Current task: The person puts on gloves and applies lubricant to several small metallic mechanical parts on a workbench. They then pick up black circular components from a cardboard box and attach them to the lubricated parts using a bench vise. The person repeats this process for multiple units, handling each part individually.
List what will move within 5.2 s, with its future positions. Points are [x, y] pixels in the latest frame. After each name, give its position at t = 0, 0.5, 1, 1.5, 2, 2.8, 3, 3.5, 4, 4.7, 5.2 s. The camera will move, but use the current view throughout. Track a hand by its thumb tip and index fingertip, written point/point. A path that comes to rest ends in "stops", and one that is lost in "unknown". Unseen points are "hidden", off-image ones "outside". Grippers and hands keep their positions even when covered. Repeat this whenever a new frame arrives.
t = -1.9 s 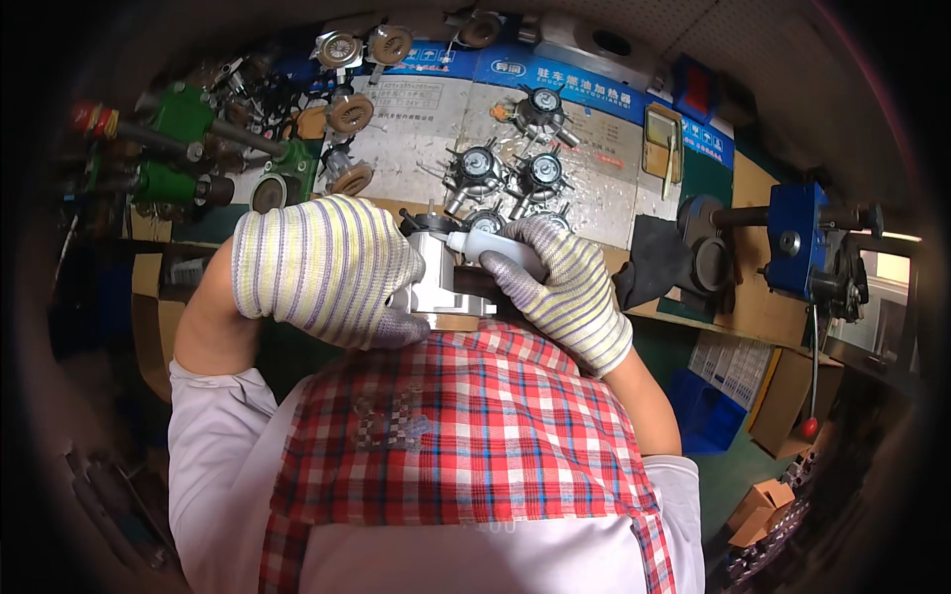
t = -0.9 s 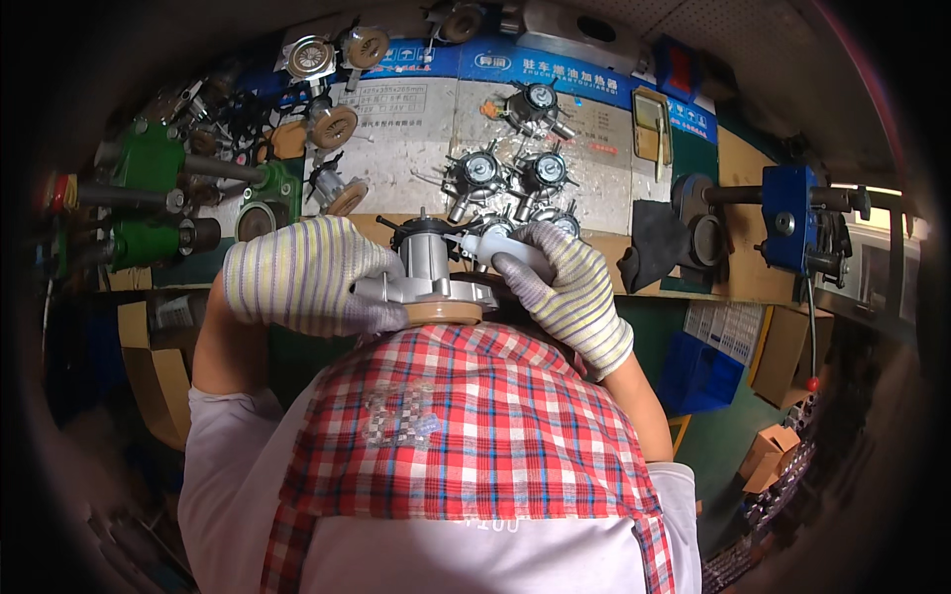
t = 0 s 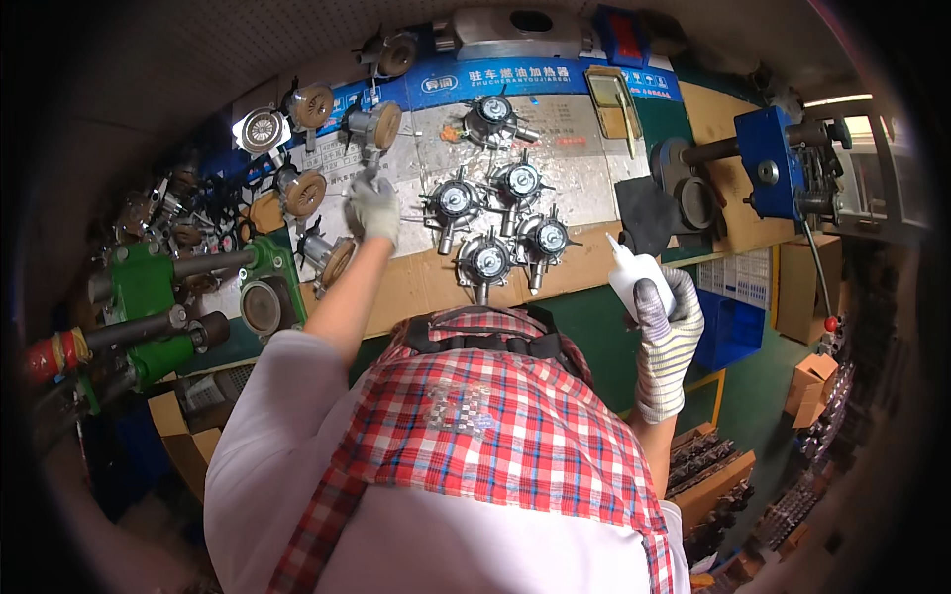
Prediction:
white squeeze bottle: [639, 282] [659, 263] [608, 261] [562, 313] [555, 317] [523, 297] [557, 283] [627, 291] [654, 269] [648, 254] [631, 288]
metal blower motor assembly: [453, 203] [443, 196] [488, 322] [596, 429] [562, 431] [472, 375] [445, 350] [369, 195] [368, 208] stops
metal blower motor assembly: [486, 263] [486, 263] [486, 263] [486, 263] [486, 263] [486, 263] [486, 263] [486, 263] [486, 263] [501, 273] [637, 354]
left hand: [392, 179]/[378, 174] [441, 228]/[426, 217] [436, 315]/[418, 281] [502, 427]/[467, 367] [475, 424]/[449, 363] [424, 384]/[420, 341] [397, 327]/[398, 322] [390, 216]/[385, 206] [475, 299]/[456, 275] [491, 289]/[481, 288] [597, 396]/[564, 358]
right hand: [641, 282]/[646, 279] [655, 265]/[659, 254] [609, 276]/[609, 251] [559, 329]/[559, 295] [553, 331]/[555, 294] [521, 310]/[531, 279] [552, 291]/[565, 269] [624, 292]/[632, 286] [649, 273]/[655, 263] [648, 266]/[642, 243] [631, 304]/[623, 272]

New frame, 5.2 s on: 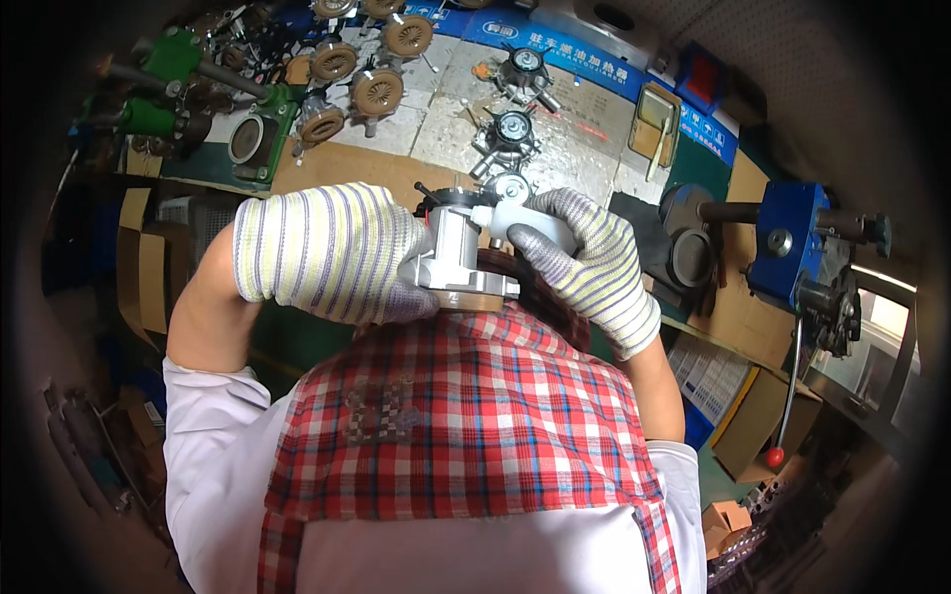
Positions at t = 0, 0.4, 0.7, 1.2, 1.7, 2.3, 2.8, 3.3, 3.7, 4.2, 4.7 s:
white squeeze bottle: [528, 226] [537, 219] [532, 209] [551, 193] [614, 204] [654, 228] [658, 220] [574, 242] [564, 239] [584, 235] [595, 220]
metal blower motor assembly: [461, 255] [467, 238] [464, 225] [425, 179] [440, 77] [437, 91] stops
metal blower motor assembly: [510, 132] [510, 132] [510, 132] [510, 132] [510, 132] [510, 132] [530, 130] [499, 245] [510, 246] [464, 219] [404, 143]
left hand: [414, 307]/[412, 255] [414, 285]/[422, 237] [410, 274]/[420, 228] [378, 175]/[382, 182] [443, 104]/[444, 105] [491, 170]/[484, 145] [500, 149]/[486, 125] [407, 267]/[447, 224] [444, 289]/[450, 232] [411, 223]/[407, 207] [399, 183]/[400, 169]
right hand: [515, 237]/[530, 208] [525, 229]/[542, 199] [522, 218]/[540, 188] [539, 195]/[556, 184] [609, 200]/[623, 206] [653, 223]/[661, 228] [655, 221]/[664, 216] [561, 252]/[579, 224] [555, 249]/[573, 219] [577, 242]/[594, 225] [593, 217]/[606, 222]

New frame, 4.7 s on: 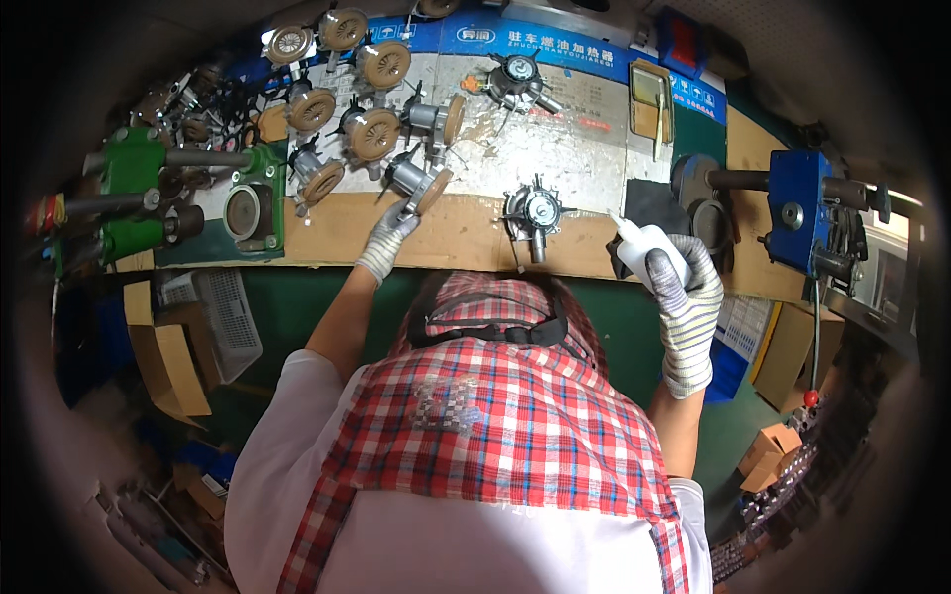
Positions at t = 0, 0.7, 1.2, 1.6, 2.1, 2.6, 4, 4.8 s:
white squeeze bottle: [649, 254] [716, 282] [741, 291] [720, 293] [706, 308] [708, 299] [758, 344] [753, 275]
metal blower motor assembly: [418, 181] [391, 200] stops
metal blower motor assembly: [536, 212] [536, 212] [535, 209] [711, 353] [732, 361] [705, 340] hidden hidden
metal blower motor assembly: [517, 79] [517, 79] [517, 79] [517, 79] [517, 79] [517, 79] [488, 81] [644, 239]
left hand: [418, 219]/[414, 203] [540, 250]/[509, 222] [521, 233]/[509, 227] [655, 350]/[630, 322] [676, 378]/[657, 347] [655, 358]/[623, 333] [523, 108]/[502, 113] [634, 272]/[604, 238]
right hand: [649, 255]/[656, 250] [715, 285]/[718, 276] [741, 300]/[737, 279] [721, 304]/[718, 280] [705, 321]/[705, 293] [706, 309]/[709, 284] [765, 342]/[758, 342] [755, 287]/[749, 263]

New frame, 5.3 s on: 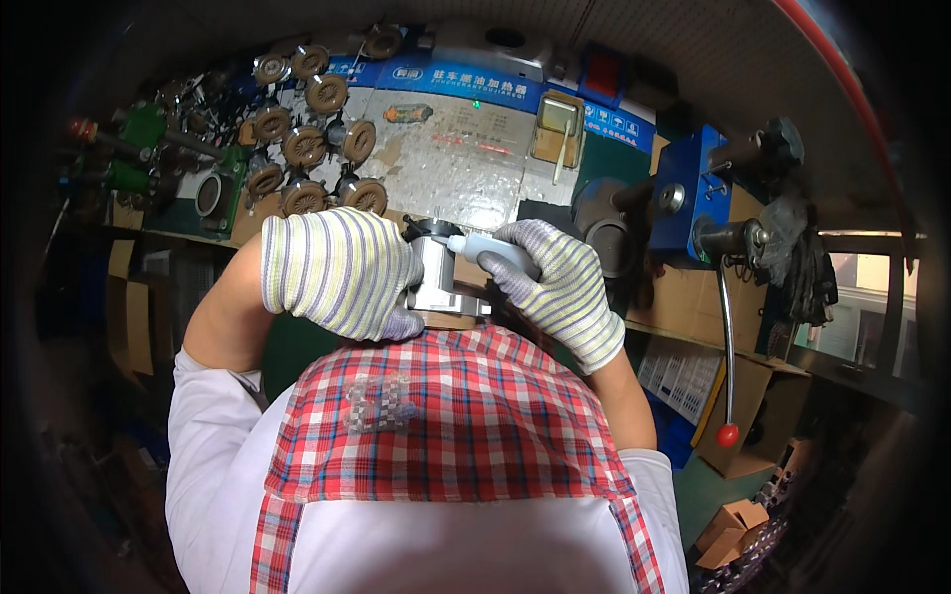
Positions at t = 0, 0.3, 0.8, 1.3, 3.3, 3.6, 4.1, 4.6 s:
white squeeze bottle: [495, 252] [500, 254] [523, 240] [543, 214] hidden hidden hidden hidden
metal blower motor assembly: [441, 276] [436, 275] [409, 219] [405, 131] hidden hidden hidden hidden
black plastic fan wheel: hidden hidden hidden hidden hidden hidden [764, 483] [758, 445]
left hand: [416, 327]/[374, 288] [410, 325]/[376, 286] [383, 195]/[373, 217] [415, 164]/[409, 158] [459, 223]/[467, 200] [641, 410]/[650, 391] [709, 439]/[706, 427] [729, 397]/[725, 383]
right hand: [484, 262]/[502, 239] [490, 262]/[505, 240] [512, 244]/[530, 233] [556, 211]/[547, 202] [522, 358]/[539, 335] [602, 495]/[608, 485] [690, 491]/[692, 484] [738, 442]/[743, 435]

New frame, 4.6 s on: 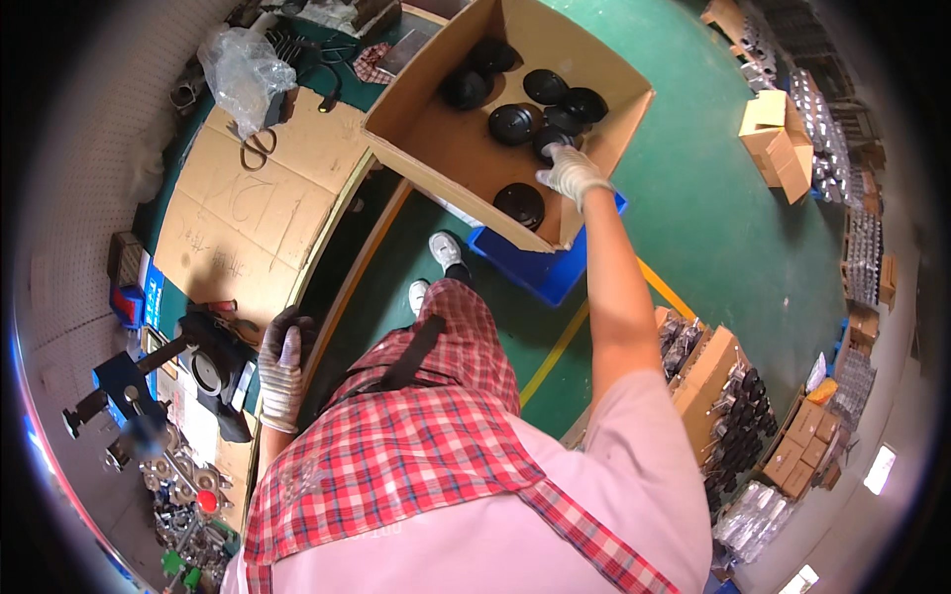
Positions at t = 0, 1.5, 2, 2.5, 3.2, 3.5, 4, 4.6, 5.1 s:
black plastic fan wheel: [519, 206] [372, 241] hidden hidden hidden hidden hidden hidden hidden
black plastic fan wheel: [513, 123] [507, 125] [381, 145] [354, 192] [338, 168] hidden hidden hidden hidden
black plastic fan wheel: [465, 88] [465, 88] [465, 88] [463, 88] [375, 116] [358, 170] [329, 228] [352, 181] hidden
black plastic fan wheel: hidden hidden hidden hidden [424, 33] [424, 33] [476, 92] [451, 31] [335, 109]
left hand: [296, 328]/[296, 308] [321, 165]/[373, 157] [340, 141]/[391, 134] [356, 175]/[380, 172] [383, 179]/[370, 142] [368, 173]/[375, 144] [365, 229]/[355, 189] [376, 192]/[363, 151] [378, 178]/[375, 144]
right hand: [540, 177]/[545, 153] [508, 123]/[515, 103] [407, 124]/[407, 105] [464, 76]/[482, 73] [413, 102]/[394, 80] [394, 144]/[364, 136] [487, 91]/[488, 94] [465, 71]/[476, 53] [392, 120]/[354, 106]

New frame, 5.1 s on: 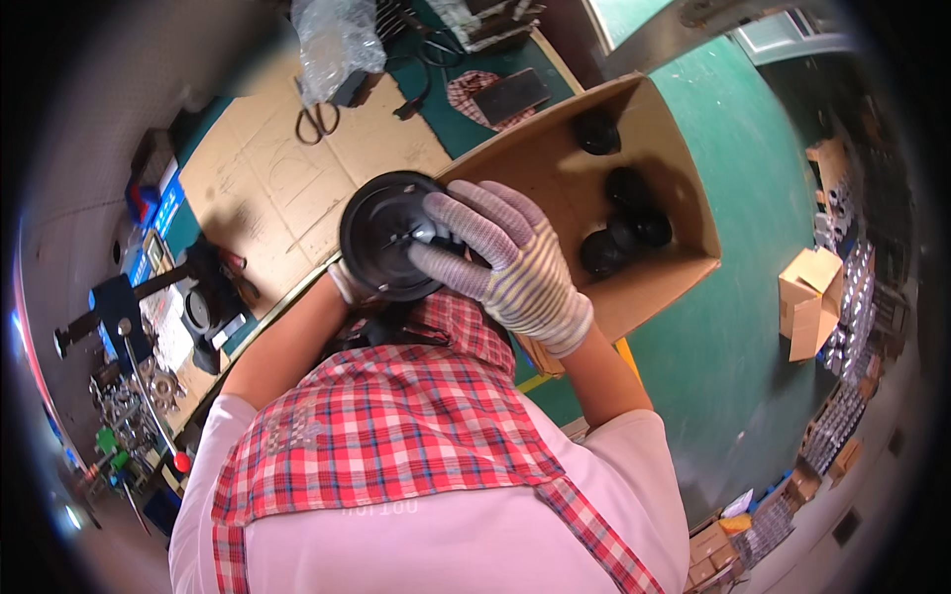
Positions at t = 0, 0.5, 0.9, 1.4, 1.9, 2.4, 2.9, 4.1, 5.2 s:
metal blower motor assembly: hidden hidden hidden hidden hidden [142, 338] [142, 338] [160, 329] [205, 331]
black plastic fan wheel: [401, 236] [341, 261] [352, 267] [313, 365] hidden hidden hidden hidden hidden
black plastic fan wheel: [597, 132] [591, 140] [603, 165] [302, 381] [269, 451] [190, 451] [151, 332] [106, 302] [106, 302]
thin applicator brush: hidden hidden hidden hidden hidden [124, 405] hidden [167, 261] [146, 273]
left hand: [422, 262]/[434, 217] [379, 263]/[374, 243] [360, 268]/[370, 245] [292, 321]/[316, 301] [254, 448]/[256, 429] [175, 444]/[179, 425] [146, 306]/[162, 284] [161, 338]/[158, 334] [203, 339]/[196, 325]
right hand: [456, 267]/[422, 253] [590, 139]/[578, 146] [597, 176]/[600, 174] [307, 372]/[319, 359] [254, 463]/[256, 448] [176, 463]/[170, 434] [127, 356]/[128, 326] [174, 272]/[180, 258] [148, 279]/[151, 265]

